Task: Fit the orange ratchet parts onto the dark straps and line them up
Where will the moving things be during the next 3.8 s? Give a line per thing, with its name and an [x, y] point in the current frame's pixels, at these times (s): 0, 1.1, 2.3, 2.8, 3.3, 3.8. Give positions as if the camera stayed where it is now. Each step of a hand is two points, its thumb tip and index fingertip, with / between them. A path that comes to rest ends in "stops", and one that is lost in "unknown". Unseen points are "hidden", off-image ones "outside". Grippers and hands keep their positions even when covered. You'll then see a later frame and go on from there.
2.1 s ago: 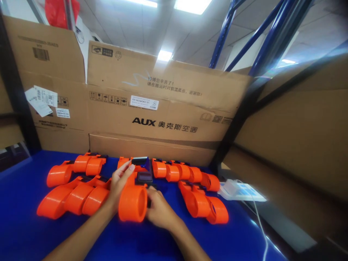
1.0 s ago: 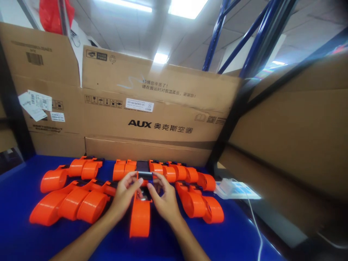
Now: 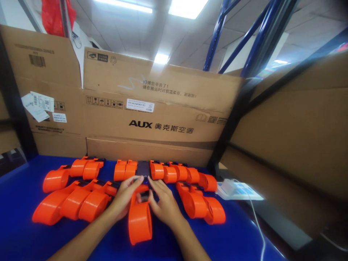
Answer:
orange tape dispenser: [140, 219] [139, 225] [133, 220] [140, 221] [123, 201] hidden
black plastic blade cover: [144, 181] [144, 184] [142, 181] [146, 182] [151, 185] hidden
left hand: [143, 178]/[145, 178] [144, 181]/[146, 185] [140, 176]/[143, 181] [145, 184]/[146, 180] [129, 173]/[126, 185] unknown
right hand: [151, 191]/[146, 175] [153, 188]/[149, 183] [160, 186]/[159, 185] [150, 186]/[148, 178] [154, 187]/[152, 182] [153, 185]/[150, 181]

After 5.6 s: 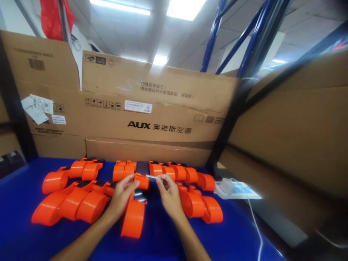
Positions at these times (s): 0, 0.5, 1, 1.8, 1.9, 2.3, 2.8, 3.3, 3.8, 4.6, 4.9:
orange tape dispenser: [134, 215] [133, 205] [133, 197] [124, 168] [112, 164] [107, 170] stops
orange tape dispenser: [92, 205] [92, 205] [92, 205] [92, 205] [92, 205] [92, 205] [97, 207] [127, 204] [144, 189] [139, 198] [141, 201]
black plastic blade cover: hidden hidden hidden hidden [109, 185] [109, 185] [123, 177] [136, 170] [147, 164] [144, 167] [143, 168]
small metal blade: [152, 177] [143, 194] [141, 194] [136, 194] [136, 194] [136, 194] [136, 194] hidden hidden hidden hidden
right hand: [158, 178]/[156, 179] [147, 191]/[146, 190] [140, 213]/[140, 183] [171, 177]/[157, 173] [176, 176]/[161, 172] [180, 175]/[163, 173] [177, 173]/[163, 173] [144, 179]/[143, 170] [149, 169]/[146, 161] [148, 177]/[148, 181] [149, 179]/[151, 184]

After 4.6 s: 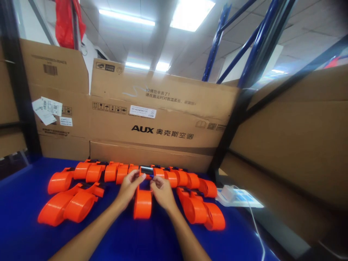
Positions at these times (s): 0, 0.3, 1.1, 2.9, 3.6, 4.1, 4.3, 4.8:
orange tape dispenser: [143, 202] [144, 204] [143, 205] [131, 197] [143, 209] [142, 214] [142, 215] [140, 216]
black plastic blade cover: [146, 170] [146, 171] [145, 171] [137, 165] [145, 172] [144, 177] stops
left hand: [145, 175]/[145, 172] [146, 175]/[145, 173] [145, 177]/[146, 177] [133, 167]/[133, 174] [146, 177]/[146, 176] [147, 178]/[147, 180] stops
right hand: [151, 181]/[151, 184] [151, 183]/[153, 188] [153, 184]/[154, 191] [144, 195]/[136, 198] [151, 183]/[152, 170] [151, 186]/[149, 175] stops

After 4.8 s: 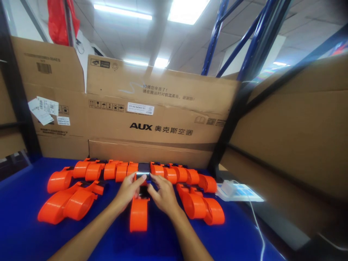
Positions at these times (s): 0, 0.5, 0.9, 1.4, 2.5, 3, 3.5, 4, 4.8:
orange tape dispenser: [139, 212] [138, 210] [140, 212] [142, 210] [136, 209] [134, 208] [131, 205] [129, 202] [143, 213]
black plastic blade cover: [142, 175] [140, 176] [141, 177] [142, 175] [143, 174] [143, 174] [150, 173] [144, 182] hidden
right hand: [150, 184]/[147, 174] [150, 186]/[148, 169] [152, 188]/[147, 172] [150, 183]/[149, 172] [157, 186]/[154, 183] [152, 179]/[150, 170] [154, 177]/[153, 170] [149, 188]/[146, 183] [152, 176]/[149, 176]

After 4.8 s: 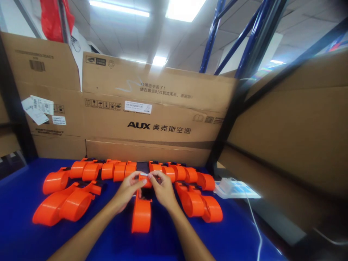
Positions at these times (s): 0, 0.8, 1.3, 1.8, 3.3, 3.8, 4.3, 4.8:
orange tape dispenser: [141, 212] [121, 194] [127, 192] [132, 190] [109, 210] [109, 206] [110, 203] hidden
orange tape dispenser: [76, 204] [76, 204] [76, 204] [76, 204] [81, 205] [132, 209] [149, 199] [143, 204]
small metal blade: [144, 174] [158, 166] [141, 193] hidden hidden hidden hidden hidden
left hand: [146, 180]/[146, 176] [129, 165]/[131, 162] unknown
right hand: [150, 174]/[148, 175] [162, 168]/[160, 169] [144, 190]/[143, 190] [139, 199]/[139, 176] [145, 182]/[140, 184] [147, 178]/[146, 165] [155, 169]/[154, 166] [150, 172]/[148, 169]

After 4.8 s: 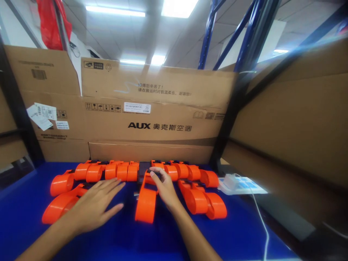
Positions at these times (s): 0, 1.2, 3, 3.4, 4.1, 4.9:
orange tape dispenser: [146, 203] [144, 202] [132, 200] [145, 208] [144, 212] [144, 211]
left hand: [118, 205]/[126, 184] [143, 173]/[143, 170] [133, 169]/[135, 173] [143, 175]/[143, 171] [145, 175]/[145, 177] [144, 175]/[146, 176]
right hand: [151, 172]/[150, 168] [150, 181]/[152, 187] [152, 189]/[150, 191] [150, 180]/[150, 168] [150, 184]/[147, 177] [153, 187]/[146, 172]

